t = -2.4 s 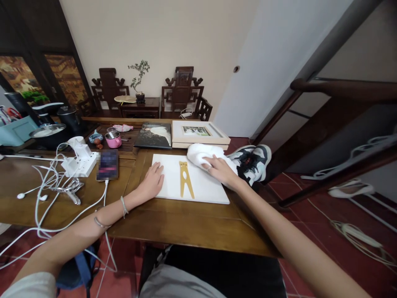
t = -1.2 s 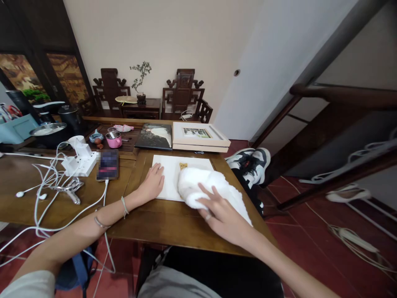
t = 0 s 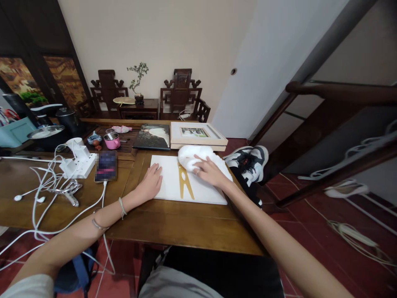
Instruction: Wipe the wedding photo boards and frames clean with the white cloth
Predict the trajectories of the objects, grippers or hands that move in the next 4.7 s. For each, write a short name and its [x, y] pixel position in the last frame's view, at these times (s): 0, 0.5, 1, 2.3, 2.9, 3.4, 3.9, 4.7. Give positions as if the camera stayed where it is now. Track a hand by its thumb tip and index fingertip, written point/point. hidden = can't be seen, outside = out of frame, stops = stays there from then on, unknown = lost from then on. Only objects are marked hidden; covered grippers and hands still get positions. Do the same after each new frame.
white cloth: [200, 160] [197, 191] [188, 164] [192, 181] [185, 186] [173, 159] [204, 160] [205, 161]
left hand: [161, 176]/[163, 169] [161, 176]/[163, 167] [160, 175]/[164, 166] [158, 177]/[162, 167] [156, 165]/[160, 163] [163, 177]/[165, 167] stops
right hand: [195, 171]/[189, 173] [203, 213]/[199, 224] [176, 174]/[171, 174] [180, 194]/[178, 200] [172, 207]/[171, 213] [164, 171]/[159, 167] [201, 169]/[197, 172] [205, 172]/[199, 175]

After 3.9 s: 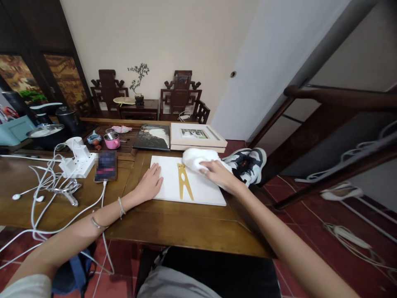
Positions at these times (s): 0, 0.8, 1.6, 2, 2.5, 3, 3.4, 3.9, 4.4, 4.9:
white cloth: [203, 161] [204, 162] [195, 165] [194, 179] [191, 178] [195, 161] [193, 192] [192, 164] [193, 183] [192, 181]
right hand: [201, 170]/[196, 173] [204, 173]/[198, 176] [181, 176]/[178, 178] [179, 200]/[178, 197] [171, 196]/[172, 200] [181, 170]/[178, 166] [189, 213]/[180, 214] [192, 179]/[177, 173] [209, 204]/[185, 203] [196, 202]/[176, 198]

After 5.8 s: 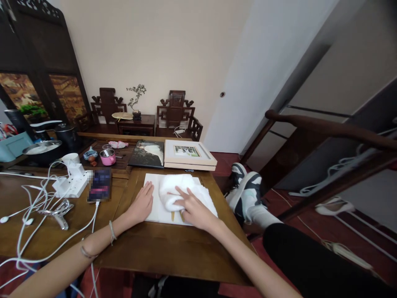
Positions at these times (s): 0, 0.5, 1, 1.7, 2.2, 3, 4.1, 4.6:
white cloth: [184, 192] [186, 202] [187, 209] [180, 197] [183, 209] [184, 203] [163, 174] [210, 214]
right hand: [189, 213]/[170, 208] [189, 223]/[168, 218] [190, 232]/[170, 228] [181, 223]/[164, 216] [184, 235]/[165, 229] [183, 227]/[166, 222] [163, 184]/[152, 184] [222, 240]/[204, 242]

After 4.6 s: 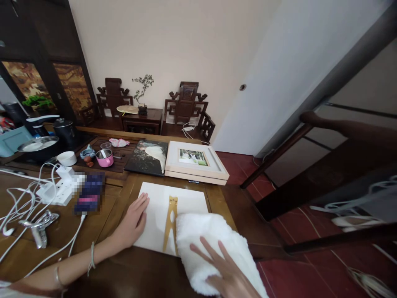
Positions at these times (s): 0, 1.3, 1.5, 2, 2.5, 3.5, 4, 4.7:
white cloth: [213, 248] [205, 238] [196, 209] [187, 233] [182, 247] [188, 212] [176, 239] [172, 234]
left hand: [145, 213]/[152, 199] [145, 216]/[152, 202] [145, 216]/[151, 202] [146, 214]/[152, 200] [147, 214]/[153, 201] [146, 213]/[152, 200] [145, 213]/[151, 200] [143, 205]/[151, 197]
right hand: [225, 290]/[201, 285] [209, 272]/[192, 263] [193, 226]/[181, 216] [193, 267]/[171, 258] [182, 283]/[162, 275] [184, 233]/[169, 221] [188, 277]/[167, 272] [176, 264]/[159, 260]

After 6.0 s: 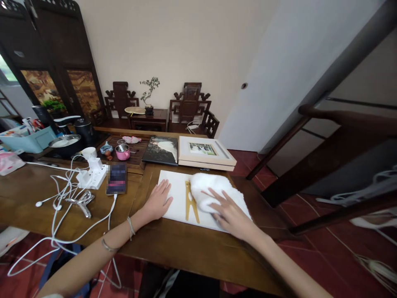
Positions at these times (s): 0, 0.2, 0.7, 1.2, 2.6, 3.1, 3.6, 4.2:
white cloth: [215, 193] [215, 184] [220, 205] [217, 187] [222, 207] [222, 214] [214, 183] [216, 190]
right hand: [216, 213]/[206, 211] [206, 199]/[201, 197] [216, 224]/[210, 224] [208, 199]/[204, 199] [217, 225]/[212, 227] [223, 237]/[217, 240] [204, 194]/[199, 190] [205, 204]/[200, 199]

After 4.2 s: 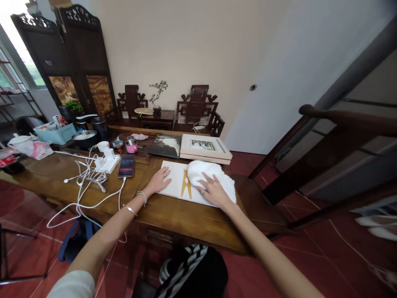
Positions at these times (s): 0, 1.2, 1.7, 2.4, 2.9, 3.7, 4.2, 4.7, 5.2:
white cloth: [209, 177] [209, 177] [209, 200] [192, 187] [191, 193] [185, 182] [194, 171] stops
left hand: [170, 180]/[171, 172] [171, 181]/[171, 171] [171, 180]/[171, 171] [167, 175]/[170, 171] [165, 174]/[169, 169] [165, 172]/[167, 167] [168, 177]/[171, 172] stops
right hand: [198, 188]/[195, 185] [199, 189]/[195, 188] [200, 213]/[194, 214] [182, 200]/[178, 198] [179, 206]/[173, 203] [175, 193]/[170, 192] [180, 172]/[179, 172] [187, 173]/[184, 172] [187, 175]/[184, 176]

